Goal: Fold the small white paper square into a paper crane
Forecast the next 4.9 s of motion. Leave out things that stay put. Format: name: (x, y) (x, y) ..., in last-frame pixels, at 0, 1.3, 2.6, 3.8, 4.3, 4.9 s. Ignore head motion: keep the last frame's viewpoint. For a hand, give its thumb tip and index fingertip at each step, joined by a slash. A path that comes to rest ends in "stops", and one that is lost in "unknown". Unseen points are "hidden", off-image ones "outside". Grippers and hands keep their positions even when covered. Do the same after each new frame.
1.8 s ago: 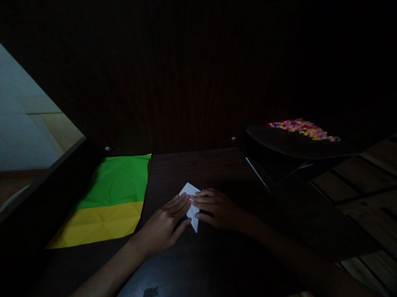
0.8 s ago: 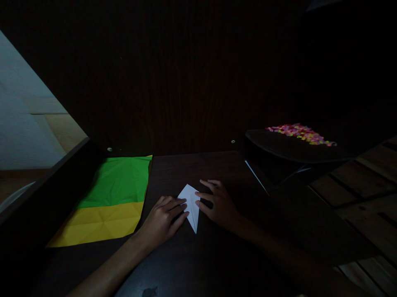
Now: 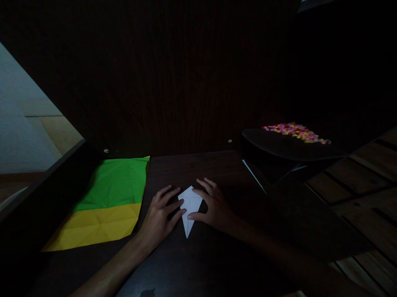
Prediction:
folded white paper: (189, 209) (190, 209) (190, 216) stops
left hand: (183, 209)/(185, 202) (188, 222)/(187, 200) (189, 226)/(195, 204) (190, 229)/(194, 208) (190, 228)/(198, 206) (190, 228)/(198, 206)
right hand: (189, 219)/(191, 190) (196, 204)/(193, 191) (195, 205)/(188, 201) (195, 220)/(190, 214) (197, 214)/(190, 210) (200, 204)/(196, 200)

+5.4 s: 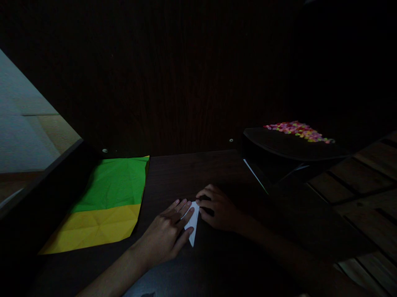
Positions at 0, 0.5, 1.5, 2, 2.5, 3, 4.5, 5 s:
folded white paper: (192, 220) (191, 220) (192, 219) (190, 218) (186, 216) (179, 208) (193, 237) (193, 237)
left hand: (190, 231)/(199, 210) (190, 231)/(194, 201) (191, 229)/(194, 203) (190, 226)/(193, 199) (189, 223)/(193, 197) (183, 203)/(185, 200) (190, 218)/(191, 228) (191, 220)/(189, 230)
right hand: (201, 209)/(195, 207) (200, 211)/(191, 207) (204, 210)/(198, 203) (200, 210)/(193, 199) (196, 215)/(189, 197) (193, 214)/(191, 195) (192, 216)/(200, 219) (192, 220)/(198, 222)

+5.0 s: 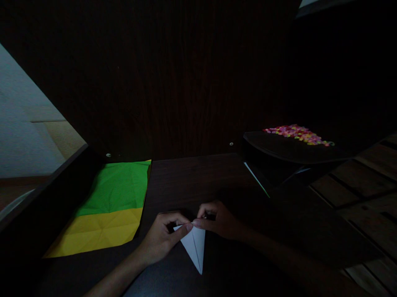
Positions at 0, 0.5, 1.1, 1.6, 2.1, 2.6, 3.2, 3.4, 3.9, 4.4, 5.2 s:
folded white paper: (194, 242) (195, 235) (195, 230) (195, 227) (194, 224) (192, 224) (194, 230) (193, 232) (199, 231) stops
left hand: (192, 224)/(191, 234) (190, 219)/(188, 225) (185, 216)/(181, 225) (185, 213)/(185, 216) (185, 212)/(184, 212) (186, 213)/(184, 200) (187, 216)/(190, 210) (184, 216)/(191, 213) (182, 218)/(193, 213) (195, 225)/(196, 216) (199, 231)/(200, 230)
right hand: (194, 224)/(200, 226) (196, 218)/(206, 223) (197, 213)/(206, 219) (197, 210)/(201, 213) (197, 209)/(196, 207) (197, 213)/(195, 200) (199, 209)/(196, 210) (200, 210)/(196, 214) (204, 210)/(200, 220) (204, 211)/(198, 219) (201, 212)/(195, 221)

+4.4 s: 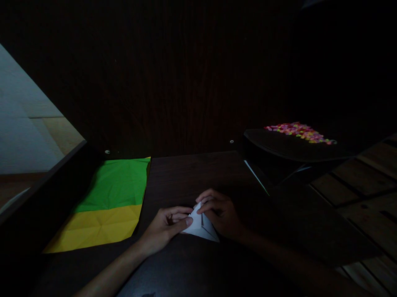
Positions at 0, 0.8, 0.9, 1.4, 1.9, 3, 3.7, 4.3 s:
left hand: (194, 221)/(195, 213) (198, 227)/(200, 226) (198, 227)/(200, 226) (198, 227)/(198, 226) (198, 230)/(200, 230) (194, 219)/(197, 218) (195, 221)/(201, 225) (192, 216)/(197, 225)
right hand: (203, 207)/(197, 216) (200, 209)/(194, 218) (201, 209)/(193, 215) (192, 212)/(194, 216) (194, 213)/(195, 219) (196, 206)/(198, 213) (194, 216)/(201, 222) (194, 211)/(199, 219)

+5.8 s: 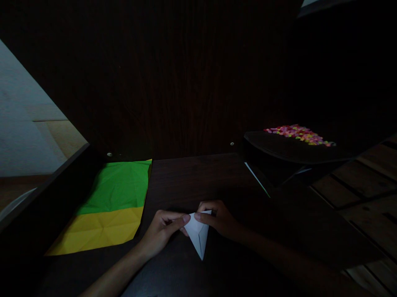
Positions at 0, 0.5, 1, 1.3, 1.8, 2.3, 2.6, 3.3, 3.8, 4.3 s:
folded white paper: (198, 231) (198, 234) (198, 237) (197, 239) (194, 234) (194, 238) stops
left hand: (191, 216)/(195, 232) (191, 219)/(193, 235) (193, 221)/(195, 228) (194, 222)/(194, 230) (189, 217)/(189, 223) (192, 220)/(192, 226) stops
right hand: (195, 215)/(200, 224) (194, 219)/(199, 226) (194, 221)/(198, 229) (193, 224)/(197, 230) (196, 216)/(209, 229) (194, 218)/(208, 232) (193, 218)/(207, 233) (194, 217)/(209, 234) stops

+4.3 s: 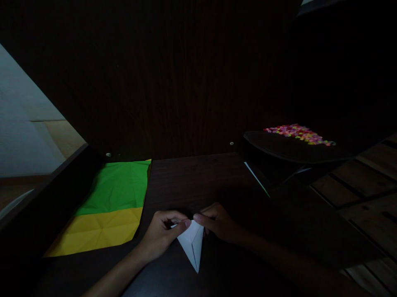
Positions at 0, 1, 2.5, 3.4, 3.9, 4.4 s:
folded white paper: (192, 241) (192, 241) (194, 232) (192, 229) stops
left hand: (191, 221)/(191, 229) (190, 222)/(191, 229) (189, 215)/(192, 230) (185, 212)/(188, 223) (181, 219)/(188, 212) (187, 221)/(190, 216)
right hand: (195, 216)/(206, 236) (194, 219)/(209, 235) (196, 211)/(205, 223) (197, 209)/(203, 220) stops

